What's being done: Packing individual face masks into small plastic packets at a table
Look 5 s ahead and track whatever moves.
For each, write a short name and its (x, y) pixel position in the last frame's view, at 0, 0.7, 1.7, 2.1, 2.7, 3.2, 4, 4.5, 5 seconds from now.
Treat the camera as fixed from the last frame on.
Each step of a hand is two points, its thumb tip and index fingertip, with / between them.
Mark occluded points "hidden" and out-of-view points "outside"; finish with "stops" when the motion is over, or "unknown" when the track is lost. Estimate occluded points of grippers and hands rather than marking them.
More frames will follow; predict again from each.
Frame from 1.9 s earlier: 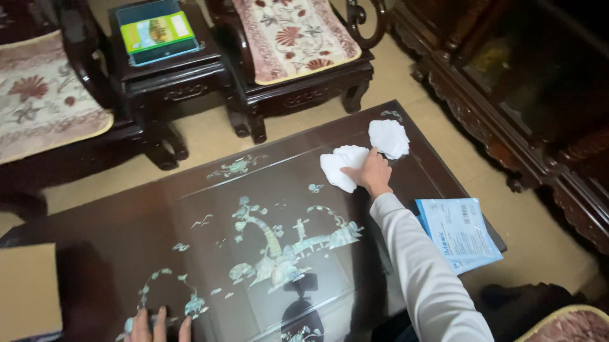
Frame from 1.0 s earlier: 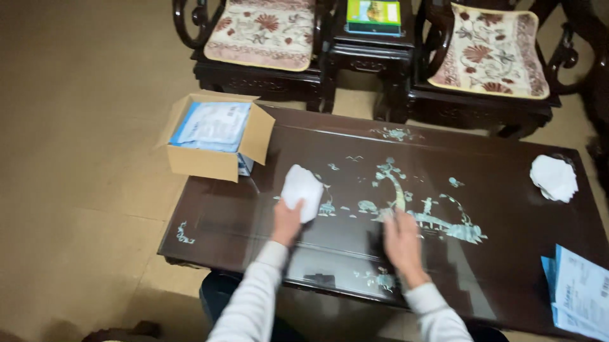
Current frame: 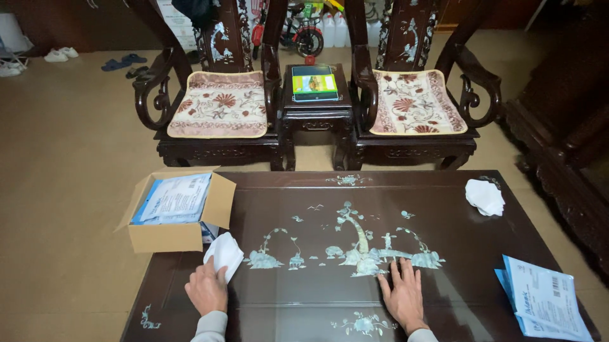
blue and white plastic packet: (544, 297) (544, 297) (544, 297) (544, 297) (554, 302) (411, 264) (403, 262) (366, 273) (355, 274)
white folded face mask: hidden (330, 272) (333, 284) (321, 275) (325, 277) (328, 277) (331, 279) (339, 285) hidden
left hand: (225, 267)/(210, 257) (321, 274)/(323, 272) (323, 280)/(326, 275) (321, 271)/(316, 270) (324, 276)/(322, 271) (325, 274)/(327, 271) (329, 273)/(329, 272) (343, 283)/(341, 281) (335, 271)/(337, 276)
right hand: (379, 277)/(393, 261) (336, 277)/(332, 273) (344, 269)/(339, 269) (346, 269)/(352, 263) (523, 304)/(522, 316) (392, 278)/(395, 277) (381, 275)/(383, 274) (351, 286)/(354, 291) (354, 274)/(360, 260)

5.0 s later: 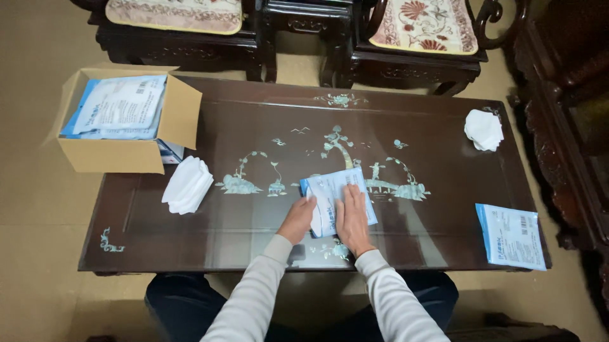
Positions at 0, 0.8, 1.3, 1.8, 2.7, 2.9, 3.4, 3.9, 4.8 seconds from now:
blue and white plastic packet: (338, 201) (335, 202) (335, 201) (336, 202) (404, 197) stops
white folded face mask: hidden hidden hidden hidden (188, 180) (188, 182) (262, 188) (313, 189) (307, 201)
left hand: (317, 198)/(318, 202) (330, 203)/(322, 200) (322, 203)/(324, 197) (321, 201)/(313, 202) (183, 192)/(165, 186) (184, 195)/(161, 185) (252, 199)/(244, 189) (310, 199)/(307, 199) (302, 194)/(304, 192)
right hand: (338, 202)/(344, 187) (336, 208)/(342, 187) (329, 209)/(332, 186) (323, 210)/(330, 190) (389, 198)/(397, 185) (388, 198)/(398, 186) (384, 195)/(392, 182) (316, 198)/(315, 202) (320, 197)/(323, 193)

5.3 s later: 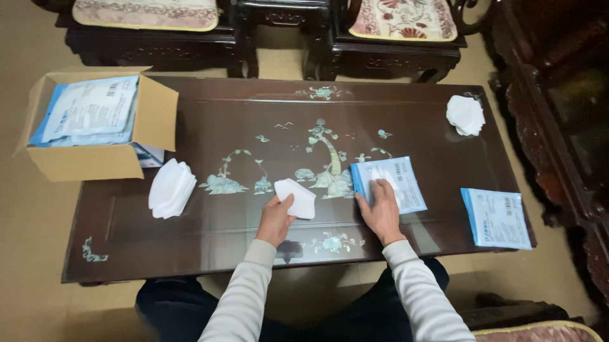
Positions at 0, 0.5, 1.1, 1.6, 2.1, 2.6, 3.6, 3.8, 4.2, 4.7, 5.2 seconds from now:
blue and white plastic packet: (389, 186) (385, 187) (334, 193) (326, 198) (325, 198) (327, 198) (348, 192) (381, 187) stops
white folded face mask: (296, 198) (298, 199) (311, 204) hidden hidden hidden hidden hidden hidden hidden hidden
white folded face mask: hidden hidden hidden hidden hidden hidden hidden hidden hidden (167, 181) (286, 186)
left hand: (294, 193)/(292, 192) (295, 194)/(294, 193) (306, 201)/(306, 201) (298, 196)/(303, 197) (323, 202)/(311, 203) (314, 204)/(310, 206) (270, 198)/(268, 195) (270, 197)/(268, 194) (218, 184)/(217, 185) (168, 195)/(145, 185) (274, 193)/(268, 191)
right hand: (358, 196)/(373, 183) (364, 196)/(367, 197) (324, 203)/(325, 205) (325, 197)/(331, 178) (325, 199)/(331, 178) (322, 199)/(330, 179) (336, 195)/(344, 178) (370, 187)/(379, 174) stops

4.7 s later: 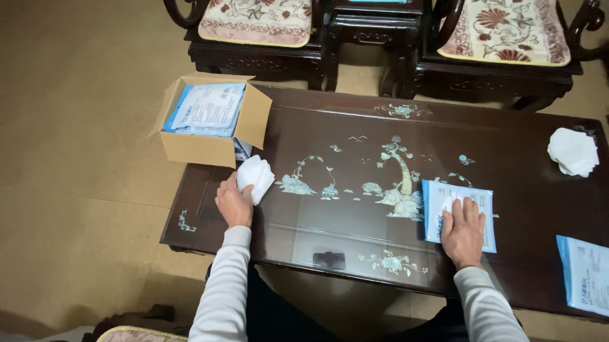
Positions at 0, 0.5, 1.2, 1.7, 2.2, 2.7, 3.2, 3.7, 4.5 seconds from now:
blue and white plastic packet: (459, 216) (459, 216) (459, 216) (459, 216) (459, 216) (459, 216) (460, 216) (412, 208) (387, 212)
white folded face mask: (252, 175) (356, 197) (368, 196) (363, 197) (364, 215) (360, 207) (361, 209) (376, 220) hidden
left hand: (251, 188)/(235, 175) (344, 202)/(338, 198) (351, 200)/(351, 201) (360, 203)/(360, 204) (355, 206)/(357, 199) (357, 200)/(355, 200) (358, 201)/(356, 200) (375, 212)/(374, 213) (381, 207)/(372, 209)
right hand: (446, 210)/(456, 199) (446, 213)/(459, 201) (376, 205)/(385, 214) (370, 207)/(369, 207) (372, 211)/(373, 203) (416, 196)/(415, 196) (425, 214)/(439, 210) (400, 215)/(401, 215) (388, 215)/(396, 195)

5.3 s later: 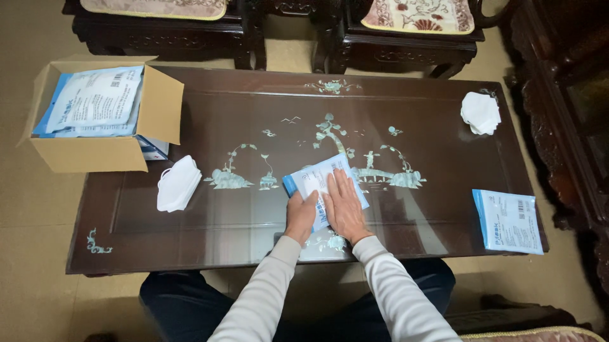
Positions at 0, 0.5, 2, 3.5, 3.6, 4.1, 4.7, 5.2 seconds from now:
blue and white plastic packet: (325, 190) (326, 190) (393, 184) stops
left hand: (320, 189)/(317, 190) (318, 190)/(312, 191) (224, 184)/(224, 180) (286, 184)/(285, 182) (287, 181)/(285, 178) (285, 181)/(286, 182) (298, 187)/(298, 187) (299, 189)/(298, 187)
right hand: (324, 196)/(328, 174) (322, 196)/(326, 176) (381, 184)/(392, 170) (382, 183)/(393, 170) (382, 182)/(393, 169) (382, 180)/(399, 167) (306, 187)/(305, 185) (308, 186)/(307, 188)

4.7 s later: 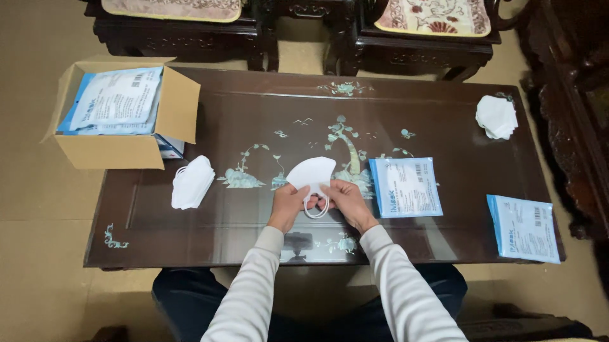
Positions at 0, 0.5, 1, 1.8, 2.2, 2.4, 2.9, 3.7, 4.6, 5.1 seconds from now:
blue and white plastic packet: (405, 187) (405, 187) (405, 187) (406, 187) (406, 187) (394, 186) (353, 187) (337, 193) (338, 193) (363, 188)
white folded face mask: (311, 175) (313, 174) (309, 194) (309, 189) (309, 189) (309, 189) (325, 195) hidden hidden hidden
left hand: (310, 187)/(310, 187) (311, 189)/(310, 188) (292, 175)/(303, 176) (308, 185)/(305, 181) (309, 185)/(306, 181) (308, 184)/(307, 181) (322, 196)/(320, 197) (339, 187)/(331, 187) (325, 191)/(319, 196) (294, 192)/(292, 187)
right hand: (319, 187)/(318, 186) (320, 187)/(319, 189) (323, 186)/(325, 181) (371, 193)/(386, 182) (379, 191)/(384, 190) (377, 191)/(377, 192) (344, 194)/(345, 195) (336, 193)/(343, 173) (332, 194)/(338, 176) (354, 187)/(362, 171)

